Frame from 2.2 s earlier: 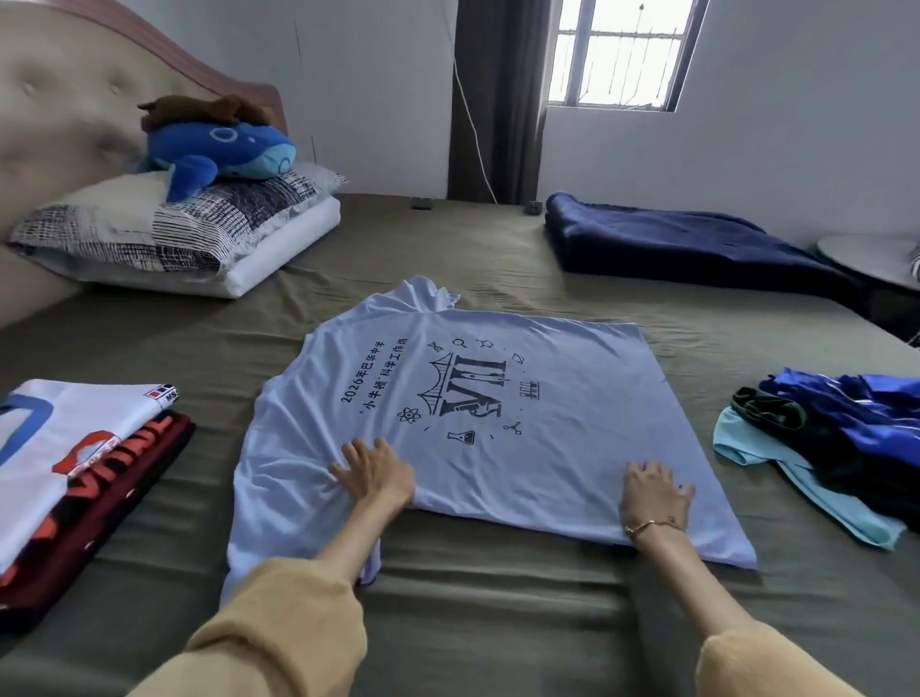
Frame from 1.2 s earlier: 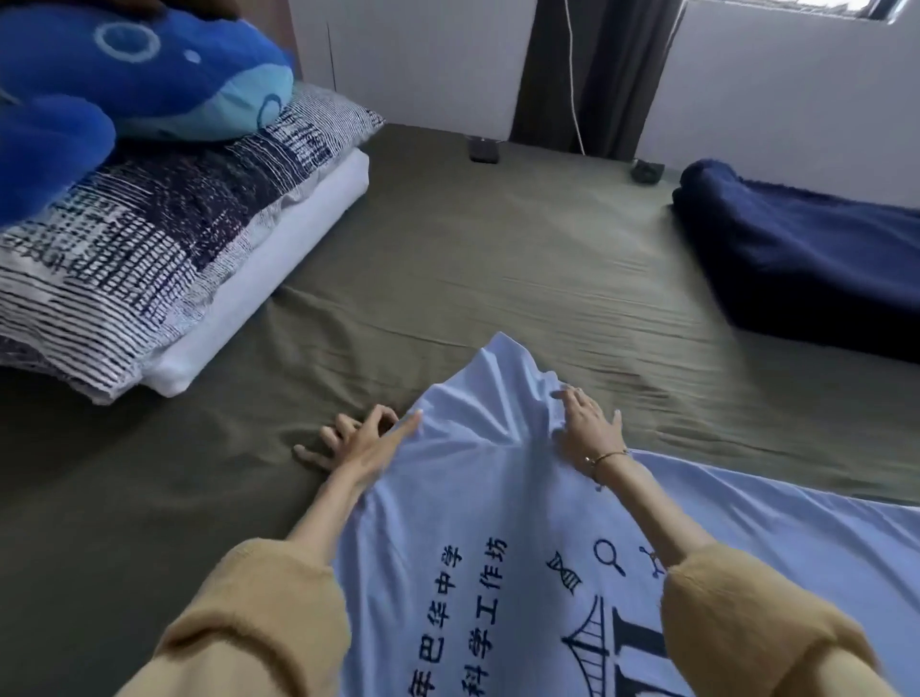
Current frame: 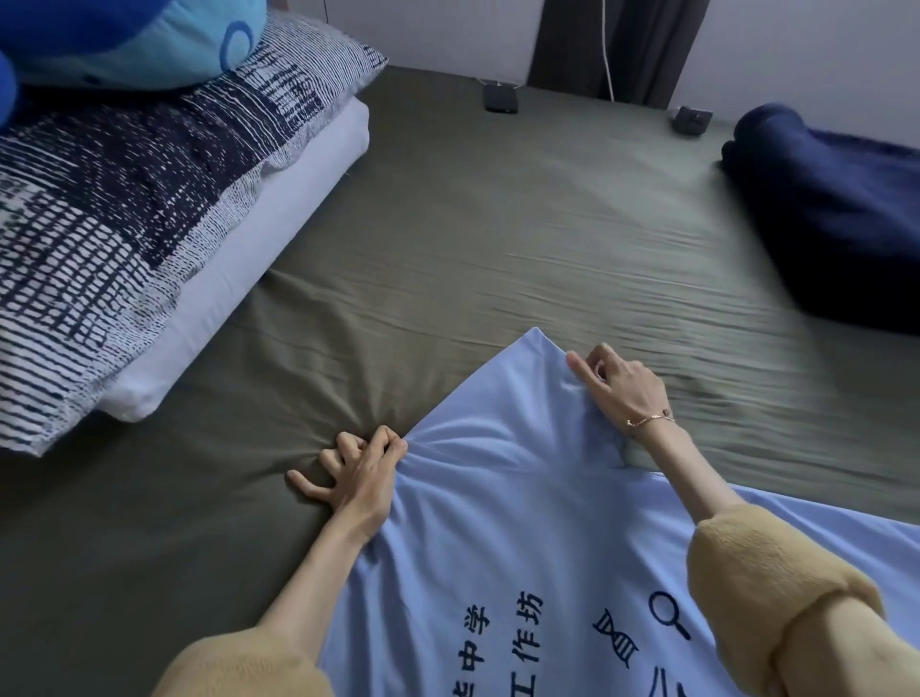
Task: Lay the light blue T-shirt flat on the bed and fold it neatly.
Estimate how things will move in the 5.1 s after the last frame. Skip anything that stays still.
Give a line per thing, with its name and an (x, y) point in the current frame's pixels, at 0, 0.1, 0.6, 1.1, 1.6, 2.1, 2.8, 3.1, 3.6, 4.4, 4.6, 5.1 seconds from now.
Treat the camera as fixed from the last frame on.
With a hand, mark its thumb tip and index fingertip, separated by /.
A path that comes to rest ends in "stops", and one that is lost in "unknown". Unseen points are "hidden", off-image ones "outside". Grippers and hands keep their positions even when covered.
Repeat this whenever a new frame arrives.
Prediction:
light blue T-shirt: (604, 618) (611, 618) (636, 639) outside outside outside outside outside (617, 631) (620, 592) (613, 593) (632, 618)
left hand: (395, 435)/(394, 460) (395, 436)/(393, 460) (400, 424)/(393, 449) outside/(441, 592) outside outside outside outside outside outside outside outside
right hand: (570, 357)/(592, 375) (573, 373)/(601, 390) (605, 401)/(615, 393) outside/(828, 638) outside outside outside outside outside outside outside outside

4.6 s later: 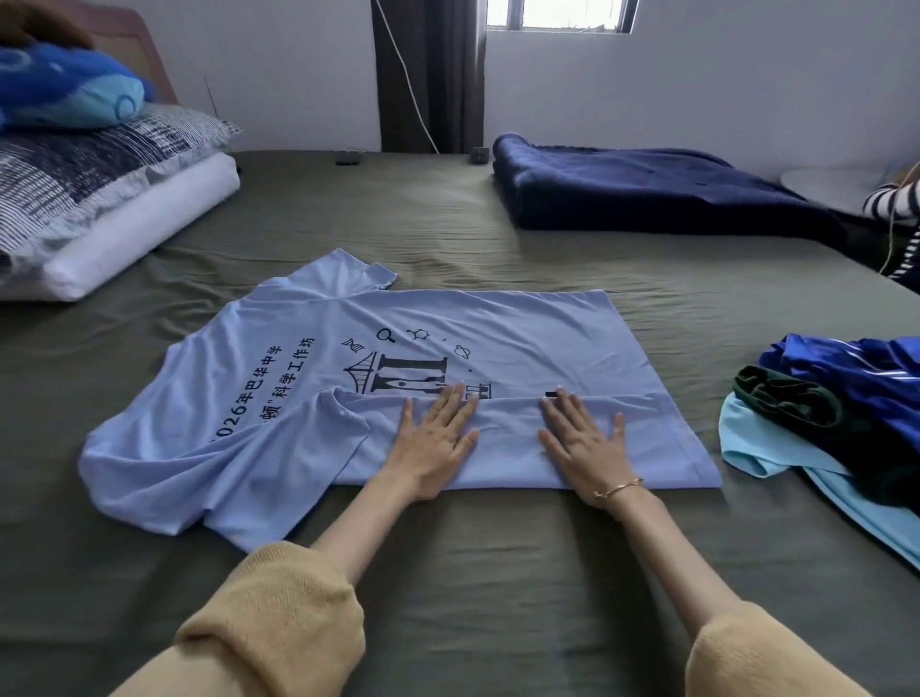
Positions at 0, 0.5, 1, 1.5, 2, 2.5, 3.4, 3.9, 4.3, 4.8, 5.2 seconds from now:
light blue T-shirt: (405, 391) (412, 395) (427, 397) (426, 393) (422, 391) (425, 390) (428, 389) (422, 386) (427, 382) (420, 424) (424, 489)
left hand: (475, 426)/(473, 384) (408, 445)/(425, 413) (148, 457)/(186, 453) (99, 501)/(121, 482) (128, 492)/(138, 483) (101, 458)/(89, 435) (180, 485)/(201, 425) (216, 464)/(256, 413) (237, 465)/(282, 410) (171, 575)/(247, 488) outside/(206, 618)
right hand: (543, 426)/(546, 389) (518, 434)/(522, 408) (329, 429)/(355, 447) (291, 422)/(302, 428) (284, 405)/(279, 408) (309, 366)/(309, 346) (330, 452)/(359, 394) (552, 489)/(512, 418) (604, 485)/(577, 417) (626, 583)/(630, 479) outside/(695, 609)

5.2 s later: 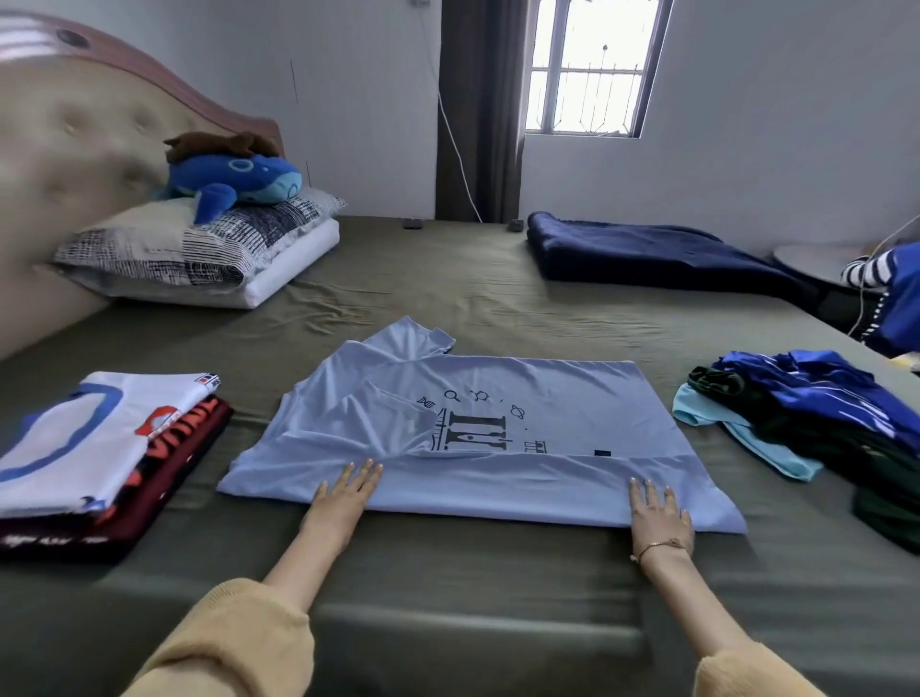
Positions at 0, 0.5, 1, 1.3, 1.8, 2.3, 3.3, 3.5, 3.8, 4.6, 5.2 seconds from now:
light blue T-shirt: (477, 438) (478, 476) (478, 472) (475, 470) (475, 465) (469, 473) (466, 474) (469, 474) (472, 473) (477, 466) (484, 480)
left hand: (332, 505)/(377, 453) (322, 558)/(368, 491) (334, 473)/(350, 466) (334, 444)/(337, 430) (340, 443)/(337, 402) (343, 427)/(344, 439) (369, 492)/(368, 454) (371, 496)/(368, 456) (406, 461)/(408, 429) (472, 388)/(479, 358) (434, 414)/(440, 403)
right hand: (634, 542)/(640, 471) (666, 590)/(661, 513) (521, 478)/(510, 470) (423, 442)/(436, 449) (399, 443)/(390, 434) (429, 495)/(367, 500) (378, 510)/(390, 460) (380, 515)/(392, 467) (465, 467)/(472, 436) (612, 401)/(590, 367) (668, 442)/(646, 435)

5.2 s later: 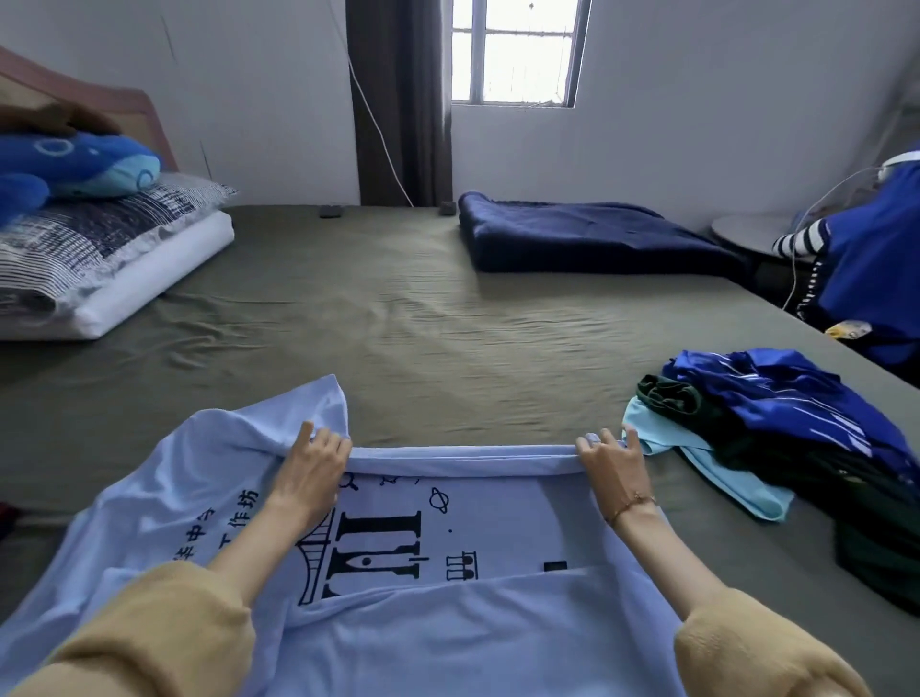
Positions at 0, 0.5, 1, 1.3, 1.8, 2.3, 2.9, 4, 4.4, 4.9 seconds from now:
light blue T-shirt: (388, 568) (382, 592) (379, 604) (381, 599) (383, 611) (372, 607) (344, 592) (343, 606) stops
left hand: (321, 480)/(331, 461) (337, 556)/(356, 531) (332, 543)/(335, 531) (376, 544)/(372, 523) (482, 608)/(459, 512) (277, 520)/(298, 513) (103, 555)/(144, 580) (124, 568)/(112, 580) (117, 560)/(116, 581) (127, 556)/(121, 579)
right hand: (618, 486)/(592, 479) (660, 526)/(636, 504) (669, 548)/(654, 529) (631, 568)/(632, 571) unknown

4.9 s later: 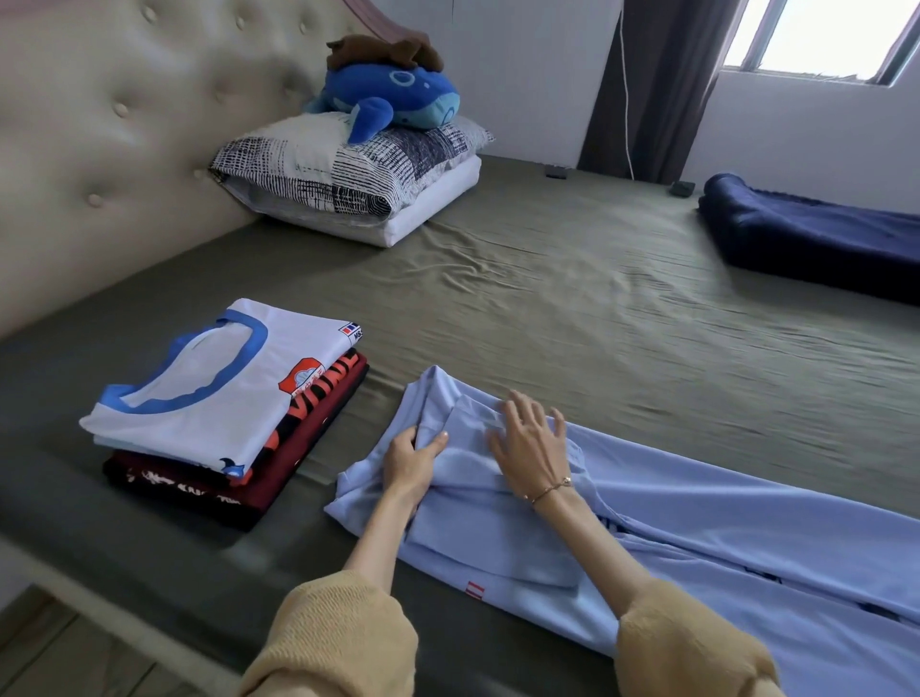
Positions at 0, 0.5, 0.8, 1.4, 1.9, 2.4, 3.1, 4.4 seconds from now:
light blue T-shirt: (632, 543) (642, 553) (648, 550) (649, 559) (655, 556) (657, 554) (664, 559) (547, 513)
left hand: (446, 430)/(442, 447) (436, 436)/(436, 453) (439, 438)/(421, 433) (714, 555)/(721, 508) (763, 574)/(773, 520) (714, 554)/(766, 513) (619, 513)/(626, 458) (422, 445)/(440, 465)
right hand: (494, 427)/(502, 419) (503, 449)/(521, 411) (596, 477)/(617, 435) (839, 611)/(817, 559) outside outside outside (518, 433)/(530, 425)

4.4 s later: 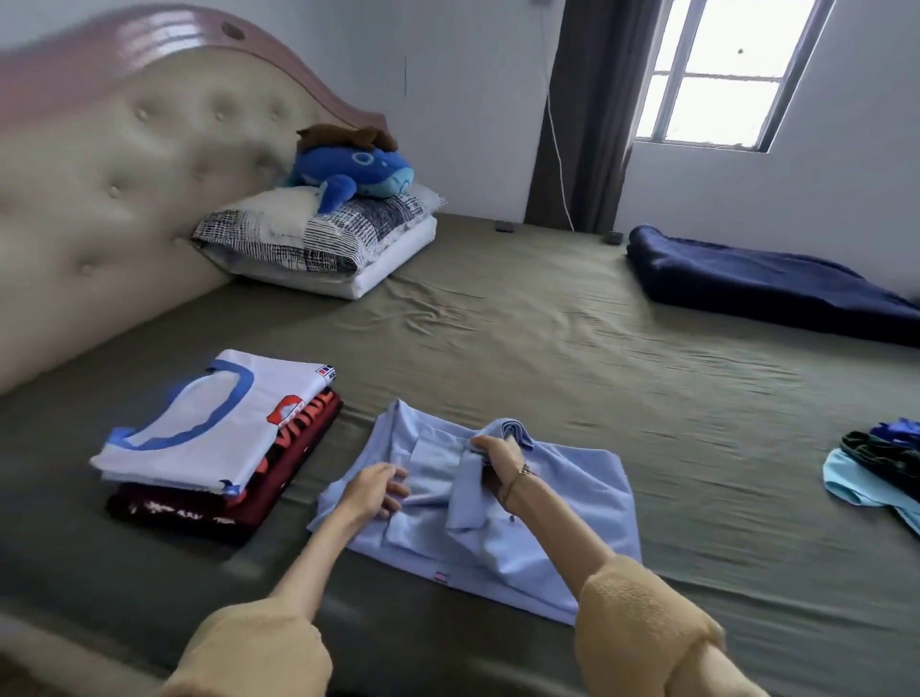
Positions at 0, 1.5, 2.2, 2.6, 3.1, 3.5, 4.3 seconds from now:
light blue T-shirt: (496, 510) (469, 506) (623, 558) (636, 557) (584, 547) (566, 535) (566, 533)
left hand: (389, 463)/(405, 479) (489, 497)/(480, 454) (682, 577)/(656, 524) (673, 557)/(668, 538) (549, 459)/(573, 485) (529, 465)/(539, 497) (546, 480)/(541, 486)
right hand: (468, 445)/(477, 437) (577, 495)/(598, 513) (757, 557)/(777, 577) (764, 531)/(751, 533) (591, 480)/(592, 483) (540, 467)/(538, 476) (595, 479)/(600, 483)

